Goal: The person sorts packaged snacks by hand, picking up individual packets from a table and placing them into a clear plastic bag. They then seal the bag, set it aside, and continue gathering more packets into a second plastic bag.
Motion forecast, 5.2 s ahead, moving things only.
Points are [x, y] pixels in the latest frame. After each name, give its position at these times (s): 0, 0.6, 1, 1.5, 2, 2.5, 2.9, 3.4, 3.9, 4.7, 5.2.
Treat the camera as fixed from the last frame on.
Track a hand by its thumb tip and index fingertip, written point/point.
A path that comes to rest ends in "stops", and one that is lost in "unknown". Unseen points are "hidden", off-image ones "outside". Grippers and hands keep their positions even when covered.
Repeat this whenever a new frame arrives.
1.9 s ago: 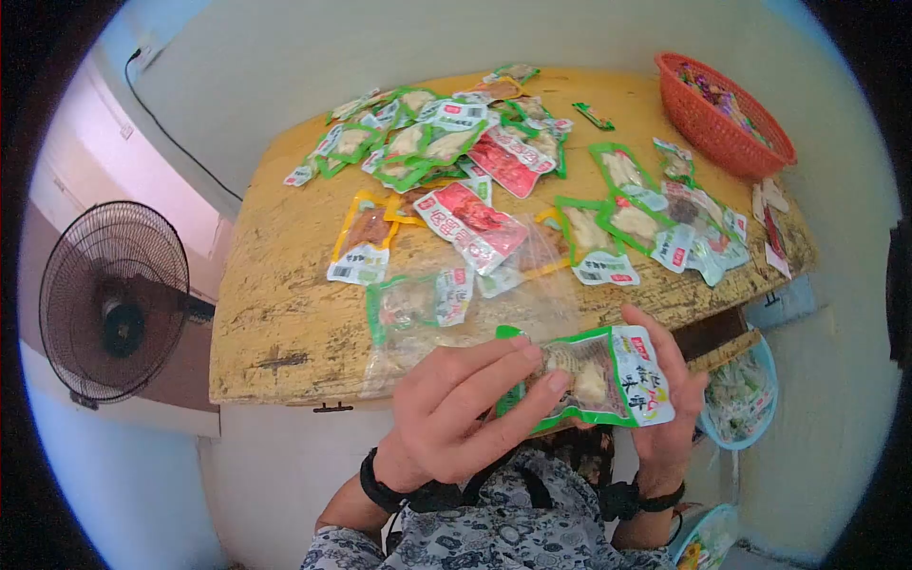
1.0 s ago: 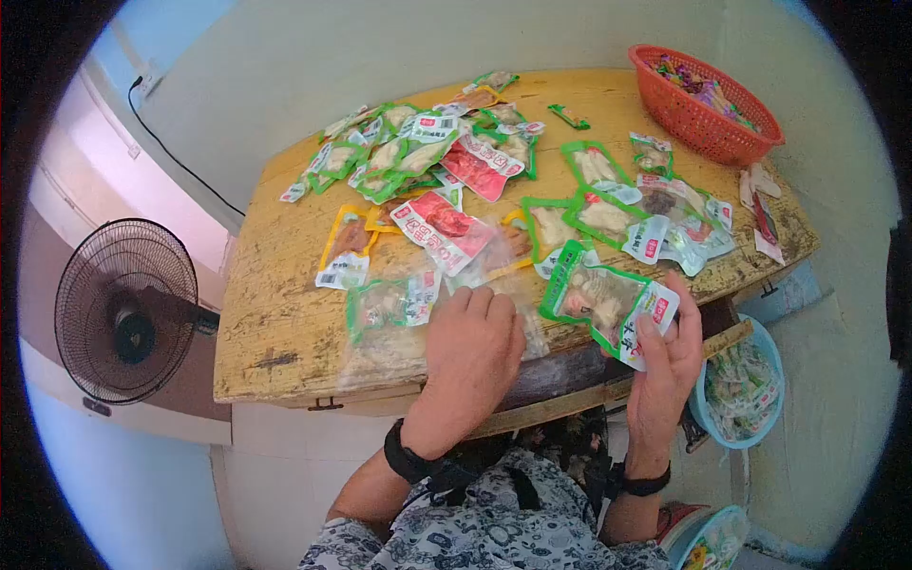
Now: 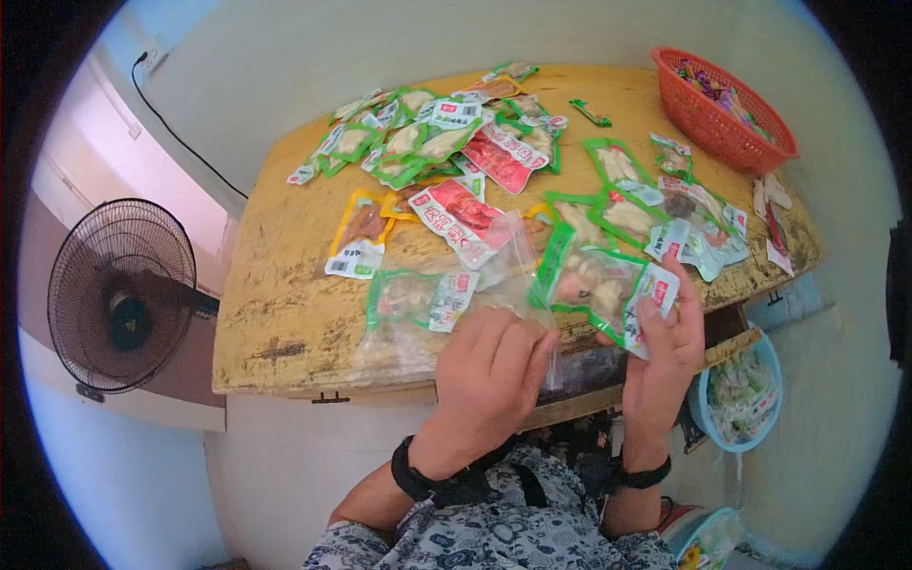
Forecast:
clear plastic zip bag: [459, 302] [452, 312] [446, 320] [465, 332] [475, 285] [469, 285] [471, 290] [456, 286] [481, 286] [514, 279] [529, 284]
green and white snack packet: [604, 289] [505, 321] [457, 346] [475, 353] [490, 297] [478, 303] [481, 305] [458, 307] stops
green and white snack packet: [420, 301] [414, 298] [417, 302] [434, 298] [458, 248] [460, 250] stops
left hand: [546, 335]/[537, 336] [543, 345]/[531, 341] [541, 360]/[529, 345] [446, 397]/[404, 309] [457, 331]/[387, 246] [432, 329]/[364, 254] [434, 329]/[371, 250] [416, 325]/[391, 262] [384, 214]/[379, 177] [560, 177]/[532, 137] [563, 168]/[521, 149]
right hand: [639, 301]/[665, 258] [547, 323]/[551, 277] [508, 342]/[498, 303] [512, 324]/[519, 304] [533, 282]/[545, 258] [523, 306]/[521, 284] [515, 315]/[511, 278] [540, 307]/[534, 280] [591, 307]/[591, 285] [583, 319]/[585, 299] [582, 319]/[584, 303]

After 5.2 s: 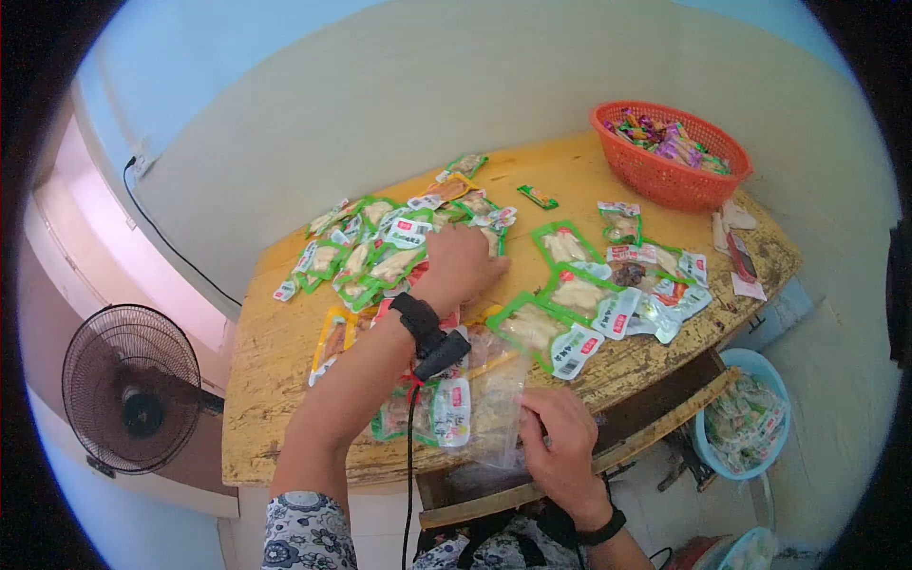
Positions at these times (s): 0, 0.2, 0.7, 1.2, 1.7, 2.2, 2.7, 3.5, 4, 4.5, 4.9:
clear plastic zip bag: [456, 399] [451, 404] [444, 415] [444, 415] [433, 395] [434, 397] [438, 393] [436, 399] [429, 406] [397, 403] [384, 409]
green and white snack packet: [489, 242] [490, 246] [509, 331] [586, 396] [592, 411] [586, 391] [578, 400] [578, 405] [513, 415] [454, 396] [427, 401]
left hand: [510, 264]/[470, 252] [495, 272]/[471, 246] [476, 370]/[491, 277] [470, 432]/[457, 345] [517, 455]/[495, 419] [518, 452]/[486, 430] [510, 440]/[486, 429] [489, 434]/[482, 431] [494, 450]/[491, 441] [486, 454]/[481, 437] [477, 449]/[469, 434]
right hand: [527, 412]/[525, 399] [527, 412]/[525, 399] [571, 396]/[571, 373] [614, 402]/[604, 389] [613, 417]/[618, 397] [612, 412]/[616, 394] [622, 424]/[634, 383] [607, 421]/[622, 389] [549, 421]/[560, 387] [504, 403]/[502, 382] [485, 409]/[475, 388]

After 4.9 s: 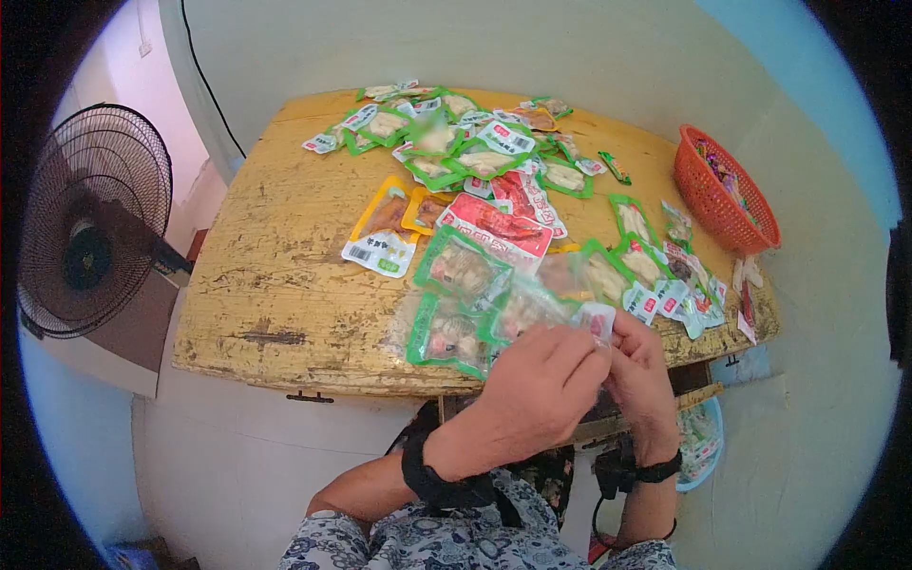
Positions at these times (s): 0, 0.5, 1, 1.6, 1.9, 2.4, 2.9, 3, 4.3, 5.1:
clear plastic zip bag: [502, 311] [521, 319] [518, 300] [530, 312] [524, 311] [522, 313] [523, 312] [524, 313] [527, 311] [533, 314]
green and white snack packet: [546, 315] [515, 290] [510, 273] stops
green and white snack packet: hidden hidden hidden hidden hidden hidden hidden hidden [622, 149] [585, 425]
left hand: [589, 379]/[597, 361] [623, 393]/[628, 374] [583, 370]/[584, 355] [522, 291]/[530, 270] [384, 169]/[379, 169] [314, 147]/[317, 132] [349, 147]/[349, 125] [388, 140]/[387, 113] [620, 147]/[617, 155] [573, 460]/[591, 410]
right hand: [586, 341]/[575, 316] [557, 318]/[560, 287] [577, 300]/[570, 267] [630, 344]/[629, 325] [630, 349]/[631, 328] [626, 349]/[624, 335] [625, 351]/[622, 339] [626, 350]/[624, 339] [629, 356]/[625, 346] [623, 415]/[618, 401]

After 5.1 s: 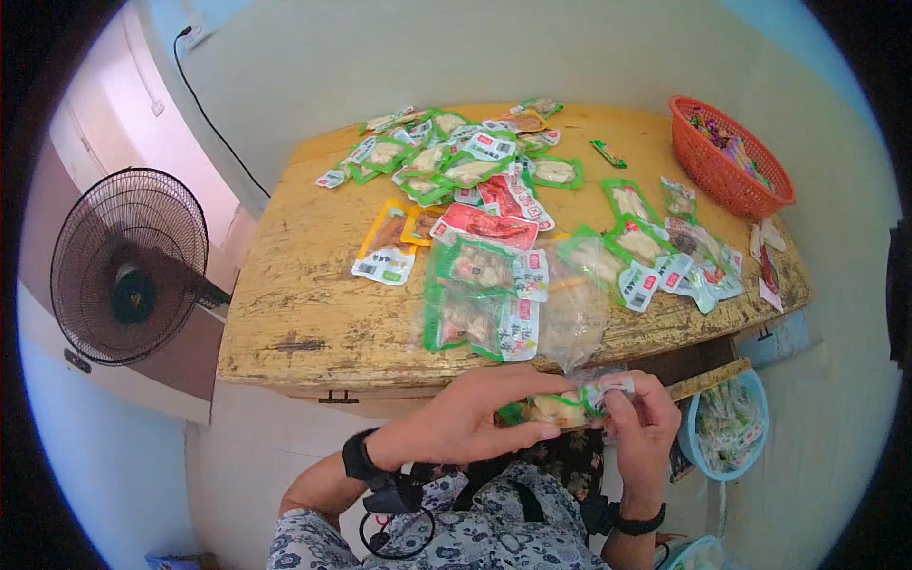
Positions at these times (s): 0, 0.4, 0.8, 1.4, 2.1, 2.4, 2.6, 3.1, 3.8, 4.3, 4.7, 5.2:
clear plastic zip bag: [510, 302] [510, 302] [510, 302] [514, 299] [485, 308] [484, 310] [480, 309] [504, 314] [477, 226] [486, 267] [480, 244] [474, 236]
green and white snack packet: [480, 323] [480, 323] [480, 323] [480, 323] [444, 336] [426, 332] [419, 331] [431, 325] hidden hidden hidden hidden
green and white snack packet: [493, 268] [493, 268] [493, 268] [493, 268] [480, 285] [466, 277] [463, 276] [492, 280] hidden hidden hidden hidden
green and white snack packet: [567, 405] [568, 404] [669, 339] [620, 320] [532, 334] [501, 329] [490, 329] [487, 324] [432, 286] [440, 304] [438, 294] [444, 281]
left hand: [551, 438]/[569, 388] [523, 424]/[570, 406] [584, 352]/[572, 312] [582, 347]/[579, 338] [568, 371]/[575, 330] [569, 396]/[583, 350] [570, 400]/[585, 355] [534, 411]/[542, 355] [384, 203]/[414, 183] [398, 207]/[427, 185] [432, 274]/[430, 201] [467, 283]/[465, 249]
right hand: [611, 393]/[607, 380] [587, 415]/[602, 354] [685, 356]/[695, 336] [631, 340]/[637, 322] [579, 353]/[567, 353] [537, 353]/[539, 328] [526, 368]/[524, 337] [616, 338]/[614, 315] [588, 129]/[574, 131] [590, 199]/[595, 184] [592, 174]/[591, 169] [519, 317]/[554, 217]

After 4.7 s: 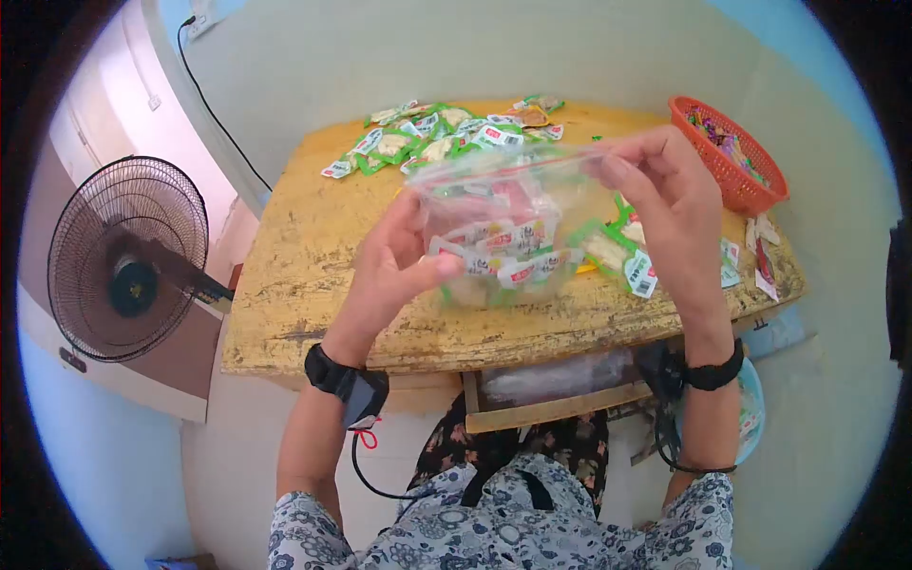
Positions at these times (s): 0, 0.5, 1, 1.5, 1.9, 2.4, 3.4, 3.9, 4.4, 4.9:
clear plastic zip bag: [503, 228] [491, 222] [512, 226] [540, 243] [572, 238] [519, 239] [511, 221] [512, 216] [527, 214] [523, 218]
green and white snack packet: [467, 274] [465, 265] [475, 286] [493, 301] [526, 268] [479, 284] [476, 271] [475, 266] [484, 267] [482, 268]
left hand: [462, 255]/[455, 186] [488, 266]/[483, 235] [496, 292]/[499, 254] [511, 329]/[506, 266] [511, 327]/[507, 267] [494, 327]/[491, 258] [476, 203]/[486, 187] [453, 161]/[463, 155] [419, 141]/[437, 143] [433, 152]/[436, 137]
right hand: [613, 162]/[612, 159] [540, 298]/[569, 205] [550, 299]/[556, 242] [550, 315]/[560, 255] [561, 328]/[574, 248] [547, 304]/[550, 229] [550, 254]/[542, 222] [601, 142]/[582, 139] [638, 142]/[627, 133] [625, 146]/[613, 151]

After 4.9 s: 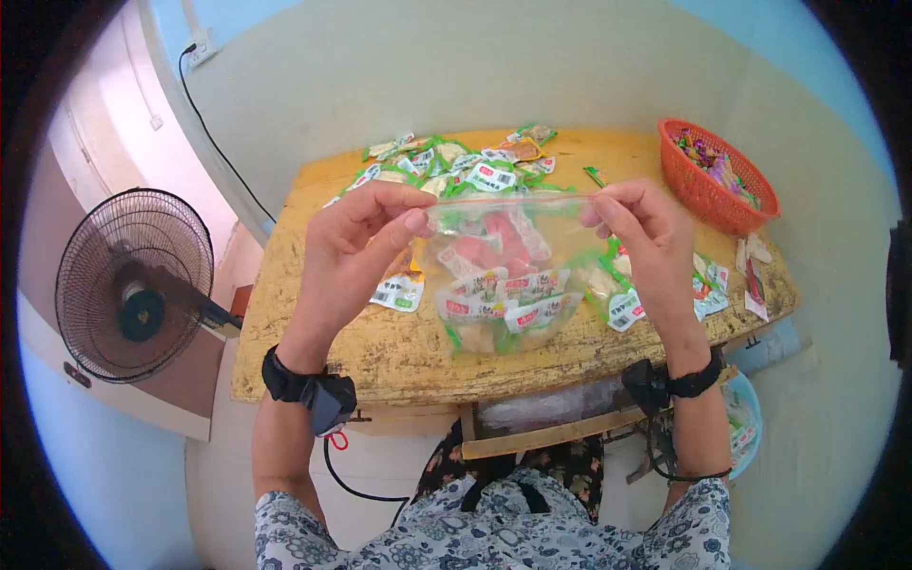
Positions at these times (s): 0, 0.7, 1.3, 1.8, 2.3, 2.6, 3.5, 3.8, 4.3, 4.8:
clear plastic zip bag: [509, 274] [529, 281] [513, 268] [502, 275] [511, 275] [513, 274] [519, 287] [519, 280] [518, 308] [500, 322]
left hand: [426, 220]/[428, 202] [558, 210]/[549, 198] [426, 206]/[414, 205] [434, 215]/[423, 206] [429, 213]/[425, 211] [459, 280]/[469, 240] [446, 270]/[469, 270] [446, 270]/[459, 243] [451, 296]/[466, 274] [452, 301]/[469, 299]
right hand: [603, 202]/[593, 205] [606, 212]/[603, 205] [612, 205]/[610, 200] [482, 212]/[485, 187] [602, 216]/[602, 218] [601, 217]/[601, 219] [590, 260]/[568, 256] [589, 247]/[575, 264] [575, 280]/[589, 305] [523, 321]/[529, 275]

